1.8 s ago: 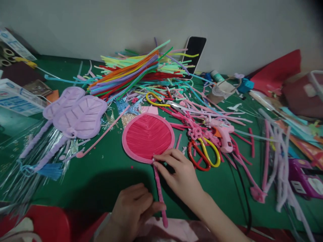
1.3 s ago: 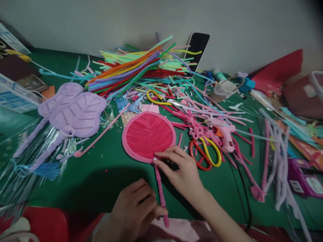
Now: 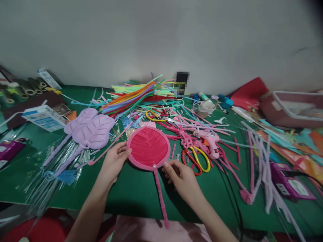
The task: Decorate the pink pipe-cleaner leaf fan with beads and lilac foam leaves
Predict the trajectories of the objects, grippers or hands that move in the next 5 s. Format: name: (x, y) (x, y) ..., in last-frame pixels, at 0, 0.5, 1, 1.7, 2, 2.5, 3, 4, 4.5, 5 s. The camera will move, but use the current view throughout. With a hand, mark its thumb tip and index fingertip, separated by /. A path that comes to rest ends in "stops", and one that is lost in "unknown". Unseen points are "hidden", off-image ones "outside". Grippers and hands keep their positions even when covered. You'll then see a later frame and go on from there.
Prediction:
pink pipe-cleaner leaf fan: (148, 149) (160, 136) (159, 134) (157, 138) (156, 139) (158, 143) (157, 143) (149, 149) (150, 148) (155, 147)
left hand: (135, 147)/(131, 141) (139, 137)/(134, 127) (141, 140)/(132, 128) (147, 144)/(133, 129) (140, 143)/(129, 129) (140, 142)/(135, 132) (140, 142)/(136, 133) (136, 144)/(131, 138) (133, 147)/(134, 149) (149, 153)/(136, 142)
right hand: (164, 162)/(163, 169) (160, 165)/(158, 163) (166, 153)/(163, 149) (170, 154)/(171, 155) (191, 149)/(185, 154) (140, 211)/(136, 168) (145, 194)/(140, 160) unknown

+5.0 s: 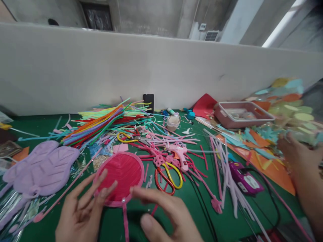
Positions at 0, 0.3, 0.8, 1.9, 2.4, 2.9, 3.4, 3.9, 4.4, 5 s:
pink pipe-cleaner leaf fan: (120, 178) (120, 178) (120, 178) hidden (104, 188) (105, 201) (103, 218) (115, 232) (112, 235) (110, 239)
left hand: (108, 190)/(97, 178) (119, 181)/(118, 165) (130, 170)/(123, 155) unknown

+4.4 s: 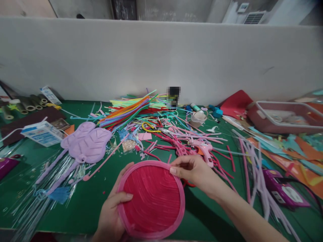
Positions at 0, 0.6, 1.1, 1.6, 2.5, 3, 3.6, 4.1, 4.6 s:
pink pipe-cleaner leaf fan: (151, 200) (149, 203) (150, 202) (149, 200) (145, 188) (146, 187) (141, 155) (152, 149) (149, 152)
left hand: (132, 193)/(131, 165) (130, 196)/(130, 167) (132, 197)/(132, 166) (130, 193)/(129, 165) (121, 172)/(127, 165) (121, 170)/(125, 162) (122, 162)/(128, 151) (154, 173)/(154, 172) (151, 172)/(150, 172)
right hand: (168, 176)/(171, 172) (166, 186)/(172, 179) (167, 187)/(171, 179) (164, 172)/(168, 177) (161, 155)/(160, 162) (164, 159)/(162, 162) (156, 165)/(156, 163) (165, 164)/(166, 162) (164, 165)/(163, 161)

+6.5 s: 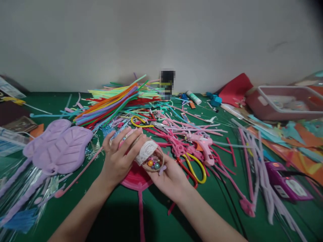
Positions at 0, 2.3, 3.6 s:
small lace-trimmed bead basket: (149, 155) (106, 130) (105, 131)
handful of colored beads: (153, 162) (165, 164) (168, 163)
left hand: (139, 148)/(147, 137) (117, 136)/(89, 115) (141, 189)/(144, 188)
right hand: (151, 146)/(149, 142) (163, 152)/(152, 145) (165, 152)/(153, 144)

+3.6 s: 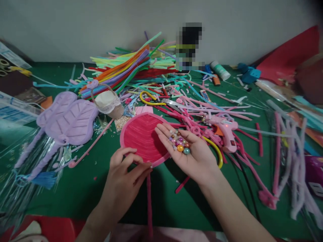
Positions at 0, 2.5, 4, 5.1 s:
handful of colored beads: (180, 144) (173, 146) (171, 150) (174, 148)
right hand: (177, 132)/(164, 123) (171, 134)/(157, 126) (170, 136)/(155, 129) (172, 134)/(154, 127)

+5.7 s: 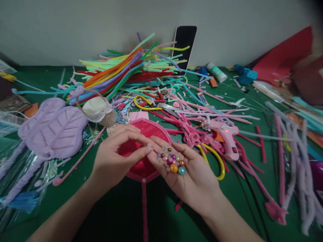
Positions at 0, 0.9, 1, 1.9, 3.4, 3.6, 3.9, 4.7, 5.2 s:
handful of colored beads: (172, 161) (170, 162) (170, 161) (169, 164) (168, 164) (168, 163) (164, 165) (166, 167) (173, 162)
left hand: (149, 146)/(149, 144) (104, 160)/(104, 155) (104, 162)/(104, 155) (163, 149)/(166, 147) unknown
right hand: (168, 145)/(150, 138) (167, 144)/(149, 137) (168, 144)/(150, 137) (165, 146)/(162, 144) (164, 146)/(147, 139) (165, 145)/(147, 138) (162, 147)/(148, 144) (164, 149)/(148, 145) (169, 146)/(161, 139)

